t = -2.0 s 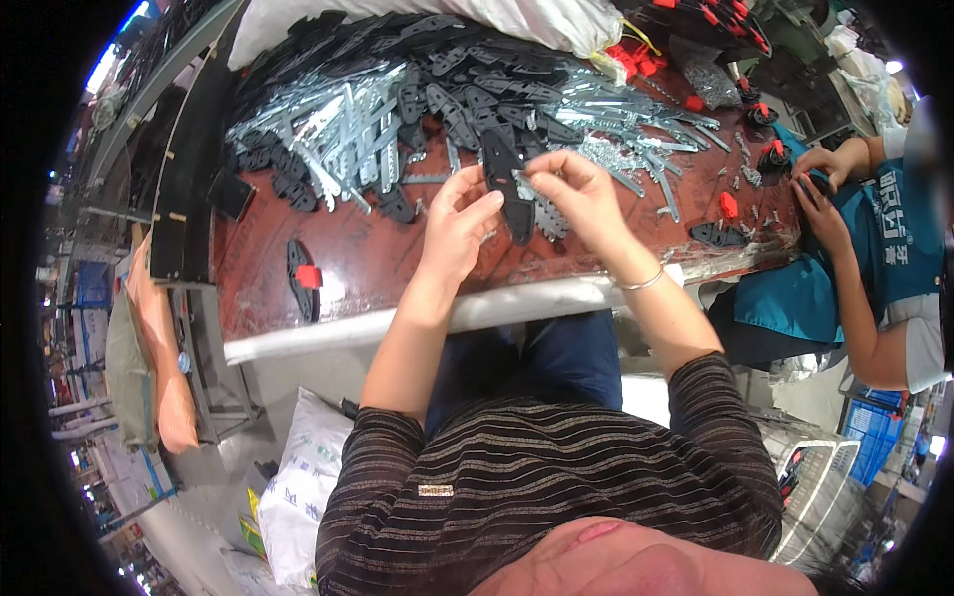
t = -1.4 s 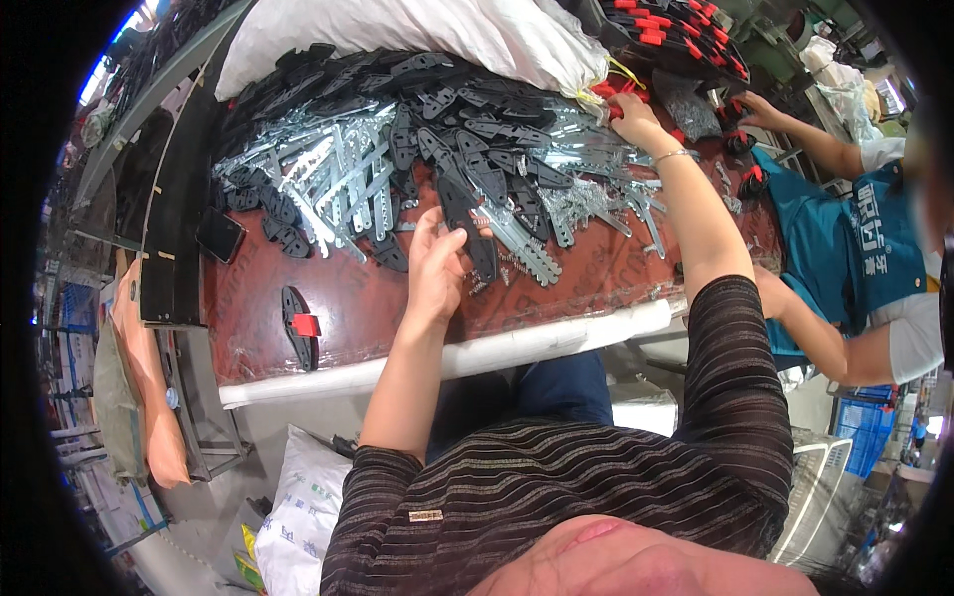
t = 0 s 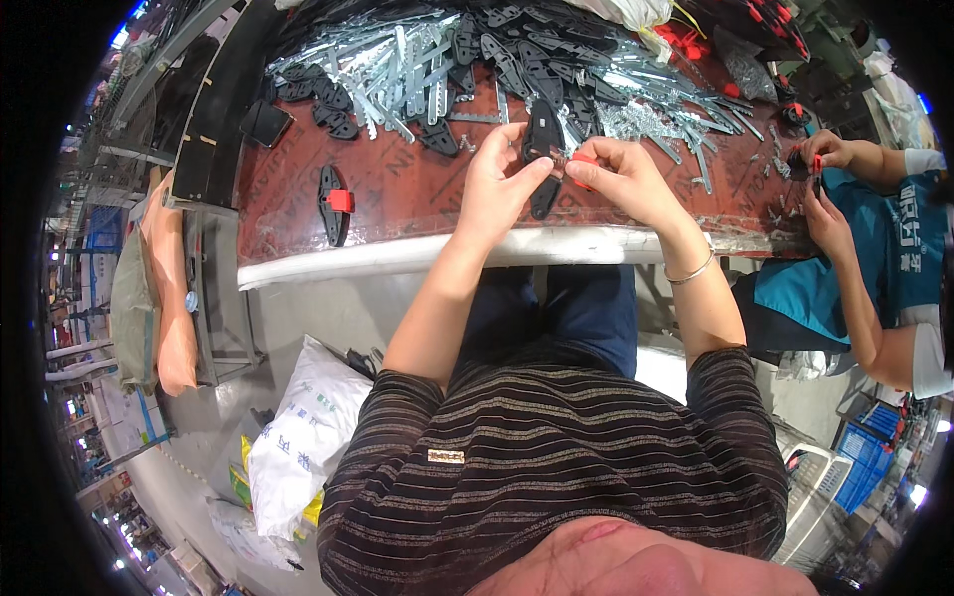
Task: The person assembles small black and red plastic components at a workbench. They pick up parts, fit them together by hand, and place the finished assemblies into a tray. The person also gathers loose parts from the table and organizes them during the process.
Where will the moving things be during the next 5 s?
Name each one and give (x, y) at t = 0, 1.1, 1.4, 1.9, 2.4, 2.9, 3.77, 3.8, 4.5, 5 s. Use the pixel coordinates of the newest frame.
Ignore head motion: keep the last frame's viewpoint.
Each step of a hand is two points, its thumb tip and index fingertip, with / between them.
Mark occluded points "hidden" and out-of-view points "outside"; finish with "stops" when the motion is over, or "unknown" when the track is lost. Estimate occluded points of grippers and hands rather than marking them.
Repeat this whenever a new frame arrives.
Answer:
black oval plastic plate: (544, 156) (559, 176) (561, 168) (374, 172) (356, 200) stops
red plastic clip: (583, 167) (585, 189) (565, 185) (389, 183) (366, 198) stops
black oval plastic plate: (438, 137) (438, 137) (438, 137) (438, 137) (438, 137) (438, 137) (438, 137) (438, 137) (457, 156) (509, 147)
small metal spring: hidden hidden hidden hidden (540, 162) (556, 147) (563, 148) (562, 147) (553, 148) (526, 157)
left hand: (549, 159)/(542, 131) (575, 184)/(552, 135) (575, 198)/(552, 137) (395, 186)/(361, 153) (502, 177)/(494, 142) (549, 143)/(549, 144) (535, 129)/(521, 122) (523, 127)/(504, 119) (448, 173)/(456, 145) (497, 171)/(501, 152)
right hand: (570, 166)/(579, 177) (573, 134)/(553, 108) (566, 135)/(563, 123) (572, 144)/(580, 138) (552, 165)/(550, 158) (558, 155)/(573, 133) (565, 148)/(584, 131) (567, 147)/(586, 130) (559, 147)/(582, 122) (536, 163)/(563, 134)

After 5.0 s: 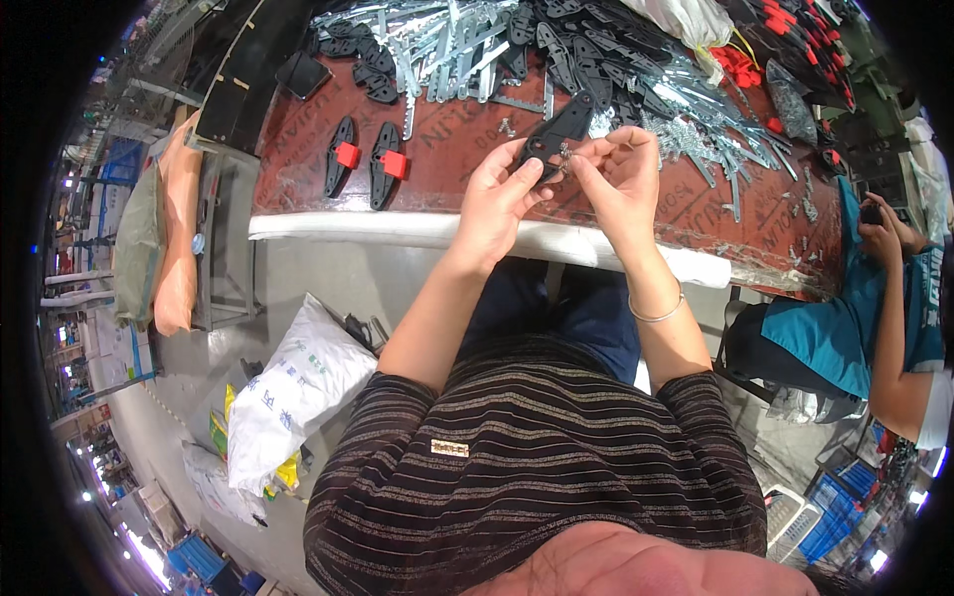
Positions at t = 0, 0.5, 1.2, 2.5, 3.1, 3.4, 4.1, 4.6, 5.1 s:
black oval plastic plate: (552, 139) (567, 142) (579, 119) (568, 134) (563, 148) (564, 151) (583, 164) (595, 153) (580, 154)
red plastic clip: hidden hidden hidden (614, 144) (620, 156) (617, 162) (609, 171) (611, 179) (585, 175)
small metal spring: (566, 152) (575, 157) hidden (590, 137) (581, 147) (584, 152) hidden hidden hidden
left hand: (535, 160)/(542, 143) (555, 166)/(560, 146) (579, 125)/(582, 114) (580, 137)/(570, 122) (570, 146)/(563, 133) (572, 147)/(567, 133) (586, 165)/(590, 146) (611, 184)/(594, 133) (578, 175)/(556, 120)
right hand: (576, 159)/(608, 136) (585, 160)/(617, 138) (685, 94)/(689, 70) (625, 141)/(636, 127) (627, 169)/(627, 157) (629, 185)/(622, 172) (624, 190)/(614, 182) (622, 122)/(606, 91) (611, 114)/(601, 108)

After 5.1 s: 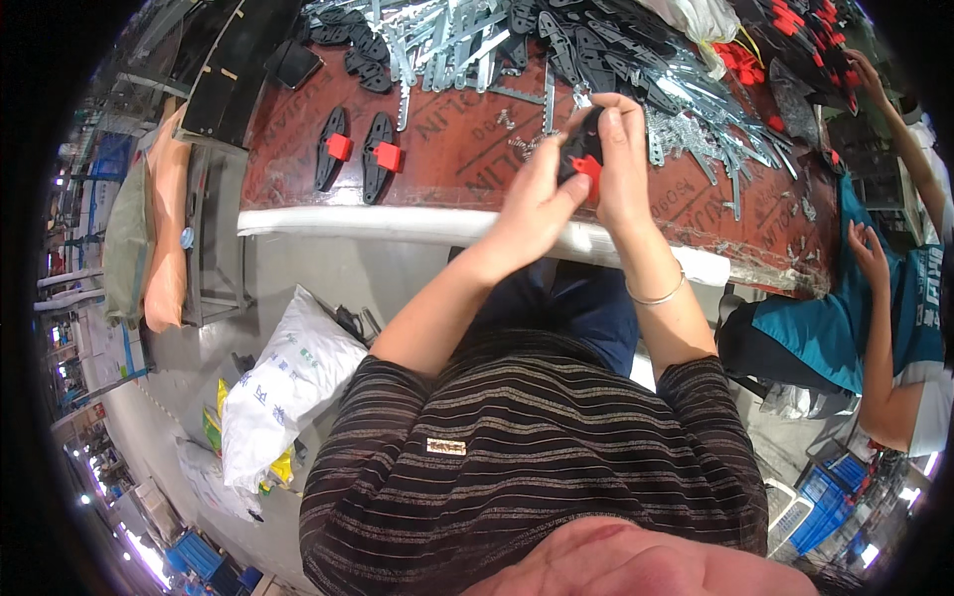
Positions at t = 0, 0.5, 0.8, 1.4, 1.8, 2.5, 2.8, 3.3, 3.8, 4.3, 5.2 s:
black plate with red clip assembly: (334, 148) (316, 140) stops
black oval plastic plate: (379, 158) (354, 130) (334, 143) stops
black oval plastic plate: (583, 149) (366, 151) stops
red plastic clip: (587, 171) (375, 156) stops
black oval plastic plate: hidden hidden hidden (510, 24) (576, 122) (585, 141) (597, 134) (615, 133) (579, 109) (579, 106) (586, 158)
red plastic clip: hidden hidden hidden hidden hidden hidden hidden hidden (713, 57) (691, 103) (622, 193)
small metal spring: hidden hidden (596, 150) (607, 146) (595, 120) (599, 147) (611, 146) hidden hidden hidden (607, 155)
left hand: (580, 171)/(557, 113) (374, 159)/(349, 133) (461, 122)/(450, 102) (517, 30)/(494, 8) (555, 152)/(563, 121) (578, 175)/(583, 148) (587, 169)/(586, 131) (589, 124)/(597, 104) (573, 109)/(577, 101) (578, 108)/(583, 99) (598, 154)/(598, 133)
right hand: (616, 109)/(605, 102) (612, 163)/(616, 153) (602, 160)/(600, 144) (608, 153)/(610, 147) (615, 128)/(609, 125) (612, 149)/(606, 148) (617, 153)/(611, 142) (626, 152)/(631, 130) (716, 63)/(718, 55) (686, 104)/(694, 88) (623, 182)/(622, 167)

